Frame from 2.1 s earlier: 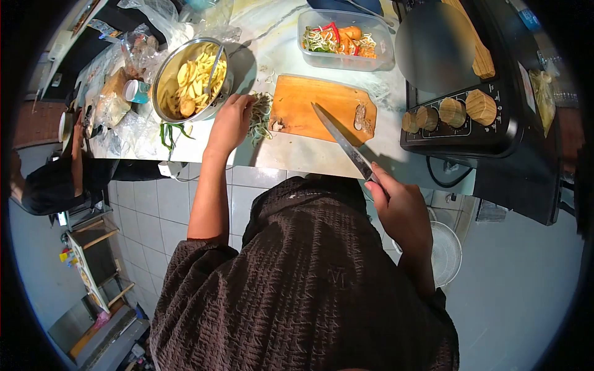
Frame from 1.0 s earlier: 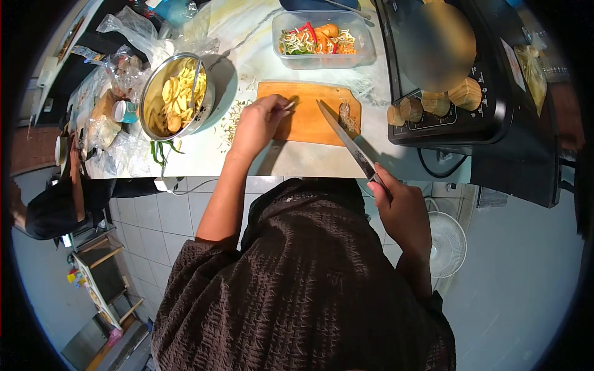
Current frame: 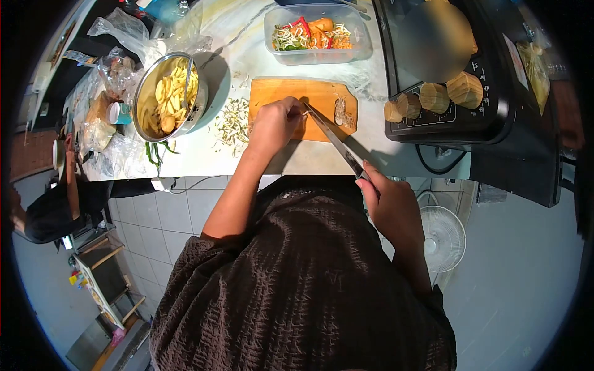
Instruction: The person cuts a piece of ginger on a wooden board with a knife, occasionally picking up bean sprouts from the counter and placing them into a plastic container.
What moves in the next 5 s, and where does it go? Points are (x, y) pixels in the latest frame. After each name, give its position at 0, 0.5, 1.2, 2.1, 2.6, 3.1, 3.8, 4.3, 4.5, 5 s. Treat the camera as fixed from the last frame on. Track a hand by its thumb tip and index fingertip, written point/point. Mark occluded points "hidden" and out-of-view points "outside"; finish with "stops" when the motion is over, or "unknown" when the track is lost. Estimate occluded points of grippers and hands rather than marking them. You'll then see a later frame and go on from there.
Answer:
kitchen knife: (340, 148) (338, 149) (354, 145) (337, 142) (348, 142) (352, 145) (379, 140) (388, 149) stops
curved white bean sprout: hidden hidden hidden (239, 109) (283, 107) (291, 109) hidden hidden hidden hidden
left hand: (302, 114)/(297, 108) (302, 115)/(300, 107) (247, 56)/(236, 53) (237, 114)/(235, 112) (278, 109)/(276, 105) (269, 101)/(259, 108) (331, 116)/(326, 113) (340, 108)/(343, 104) (332, 109)/(338, 105) (319, 106)/(325, 100)

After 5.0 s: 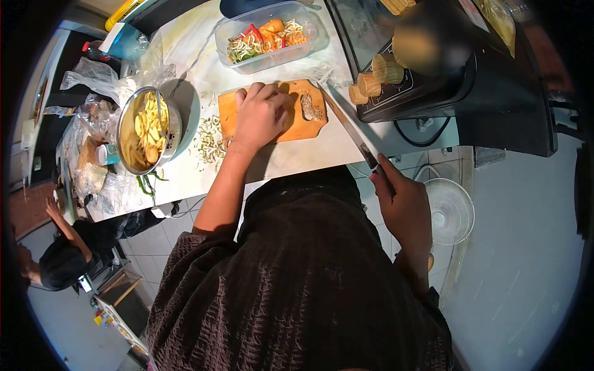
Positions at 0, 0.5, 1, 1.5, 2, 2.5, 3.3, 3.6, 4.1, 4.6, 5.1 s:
kitchen knife: (355, 134) (332, 135) (313, 133) (304, 140) (305, 141) (305, 141) (303, 143) (317, 140) (312, 142) (302, 134) (290, 134)
left hand: (284, 107)/(288, 99) (245, 114)/(253, 102) (256, 115)/(252, 111) (264, 116)/(257, 119) (265, 117)/(258, 118) (268, 117)/(261, 121) (269, 119)/(261, 121) (252, 112)/(246, 118) (225, 38)/(217, 38) (204, 116)/(202, 110) (204, 127)/(202, 115)
right hand: (373, 173)/(379, 154) (356, 171)/(361, 150) (339, 163)/(344, 148) (325, 170)/(331, 154) (329, 172)/(333, 155) (327, 173)/(332, 157) (323, 176)/(328, 157) (336, 178)/(344, 157) (333, 175)/(339, 157) (329, 166)/(333, 147) (322, 165)/(321, 145)

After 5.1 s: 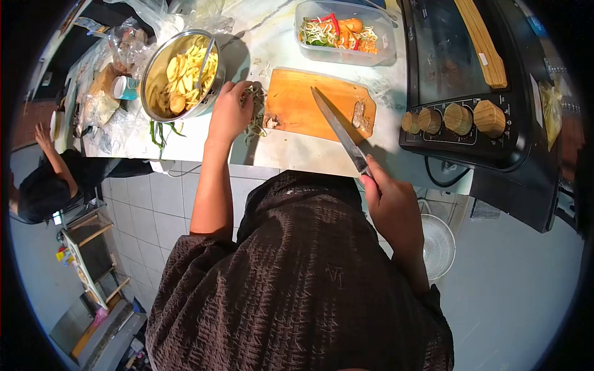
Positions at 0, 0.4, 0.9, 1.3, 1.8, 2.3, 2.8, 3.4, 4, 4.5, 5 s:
kitchen knife: (344, 137) (345, 139) (331, 139) (334, 140) (338, 142) (357, 145) (351, 151) (355, 151) (358, 149) (384, 158) (354, 146)
pale bean sprout: hidden hidden hidden hidden (247, 102) (316, 107) (318, 108) (308, 106) (301, 68) (314, 42) hidden
left hand: (249, 95)/(250, 82) (244, 113)/(248, 105) (247, 123)/(250, 118) (242, 113)/(242, 108) (245, 103)/(249, 98) (312, 103)/(312, 99) (312, 108)/(310, 103) (303, 108)/(299, 104) (301, 67)/(294, 64) (313, 41)/(307, 36) (292, 47)/(281, 40)
right hand: (366, 177)/(370, 159) (365, 177)/(370, 158) (356, 176)/(359, 157) (358, 177)/(361, 158) (360, 179)/(365, 160) (370, 185)/(376, 168) (366, 188)/(371, 172) (362, 191)/(372, 175) (366, 189)/(374, 172) (387, 200)/(397, 181) (364, 185)/(366, 160)

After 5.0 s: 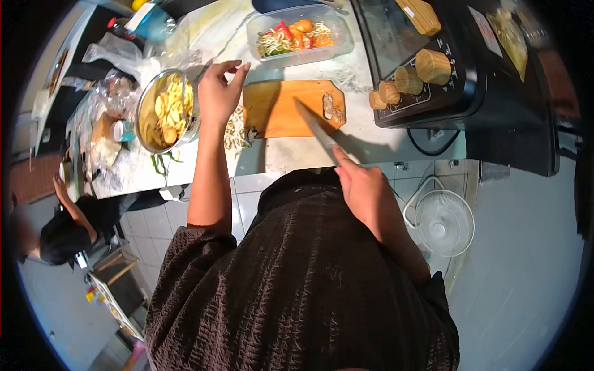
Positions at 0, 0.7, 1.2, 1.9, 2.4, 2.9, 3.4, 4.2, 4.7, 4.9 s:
kitchen knife: (321, 135) (331, 135) (285, 134) (305, 110) (315, 113) (307, 115) (314, 117) (336, 124) (324, 126) (319, 125)
left hand: (247, 64)/(238, 60) (219, 141)/(218, 134) (217, 140)/(216, 137) (211, 133)/(210, 132) (228, 135)/(228, 130) (236, 145)/(238, 141) (231, 124)/(235, 117) (282, 99)/(287, 94) (281, 105)/(285, 98) (281, 106)/(287, 100)
right hand: (339, 169)/(336, 145) (351, 174)/(348, 149) (298, 175)/(307, 152) (326, 146)/(328, 124) (334, 150)/(337, 127) (327, 152)/(331, 129) (332, 155)/(336, 135) (349, 163)/(357, 141) (339, 161)/(345, 141) (336, 162)/(340, 143)

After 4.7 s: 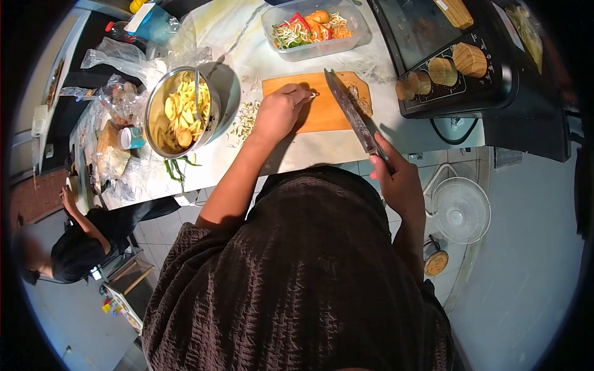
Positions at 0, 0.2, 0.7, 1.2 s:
right hand: (374, 155)/(377, 134) (370, 156)/(372, 136) (374, 157)/(376, 140) (382, 146)/(384, 133)

